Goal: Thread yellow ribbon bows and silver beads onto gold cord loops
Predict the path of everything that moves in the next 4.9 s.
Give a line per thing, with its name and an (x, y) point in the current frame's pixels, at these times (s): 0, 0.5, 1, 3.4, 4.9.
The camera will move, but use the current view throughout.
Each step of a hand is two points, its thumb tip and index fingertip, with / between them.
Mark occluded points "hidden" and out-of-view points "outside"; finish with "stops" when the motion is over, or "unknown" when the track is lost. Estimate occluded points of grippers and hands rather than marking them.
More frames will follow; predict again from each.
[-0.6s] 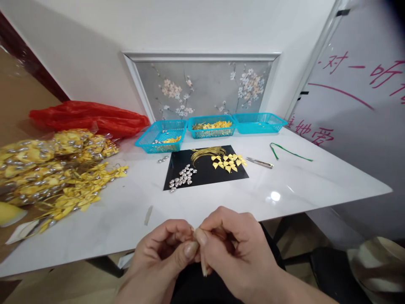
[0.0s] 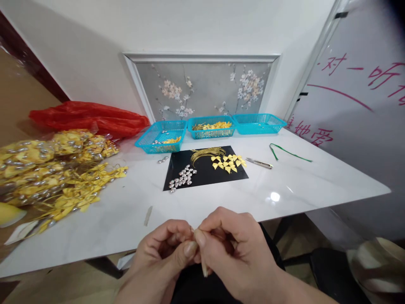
sewing needle with thin yellow thread: (193, 231) (193, 232) (194, 232) (197, 242) (196, 237)

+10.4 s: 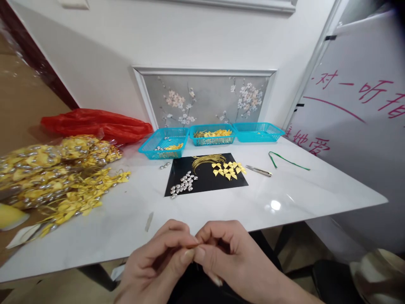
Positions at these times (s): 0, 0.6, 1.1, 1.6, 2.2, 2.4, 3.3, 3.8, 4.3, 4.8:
sewing needle with thin yellow thread: hidden (195, 238) (233, 186) (285, 171) (181, 246) (199, 250) (194, 244) (196, 242) (193, 249) (183, 248)
left hand: (192, 246)/(192, 256) (194, 230)/(187, 248) (183, 230)/(177, 251) (167, 219)/(164, 237) (184, 230)/(183, 244) (192, 239)/(193, 255) (192, 239)/(193, 258) (190, 251)/(192, 272) (183, 244)/(182, 281) (182, 256)/(186, 269)
right hand: (183, 251)/(198, 261) (202, 222)/(197, 233) (248, 175)/(245, 176) (298, 160)/(300, 160) (274, 172)/(276, 171) (204, 224)/(200, 227) (199, 233)/(196, 249) (204, 240)/(197, 257) (199, 251)/(187, 257) (196, 244)/(183, 263)

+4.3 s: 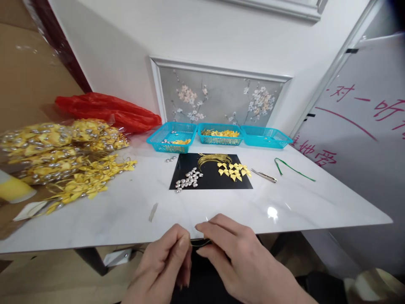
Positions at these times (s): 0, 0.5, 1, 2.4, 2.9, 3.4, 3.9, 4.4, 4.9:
sewing needle with thin yellow thread: (200, 241) (192, 239) (189, 230) hidden hidden hidden (199, 230) (205, 232) (215, 229)
left hand: (192, 235)/(187, 271) (190, 246)/(191, 260) (16, 224)/(10, 215) unknown
right hand: (206, 244)/(194, 248) (205, 236)/(191, 253) (189, 244)/(176, 258) (181, 244)/(168, 259) (180, 246)/(167, 260) (189, 242)/(175, 254) (208, 236)/(196, 250) (220, 230)/(210, 240) (227, 225)/(214, 236)

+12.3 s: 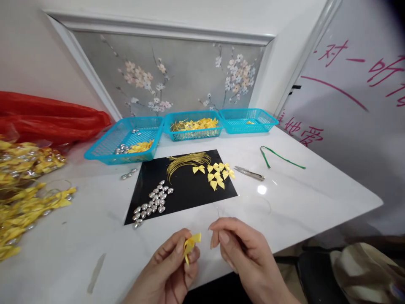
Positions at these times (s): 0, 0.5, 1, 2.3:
sewing needle with thin yellow thread: (218, 215) (192, 242) (195, 239) hidden
yellow ribbon bow: (190, 245) (184, 243) (188, 242) (202, 257)
left hand: (189, 246)/(185, 237) (175, 256)/(178, 237) (182, 252)/(183, 236) (200, 254)/(198, 251)
right hand: (219, 234)/(207, 231) (208, 242)/(189, 244) (210, 247)/(190, 245) (215, 250)/(197, 257)

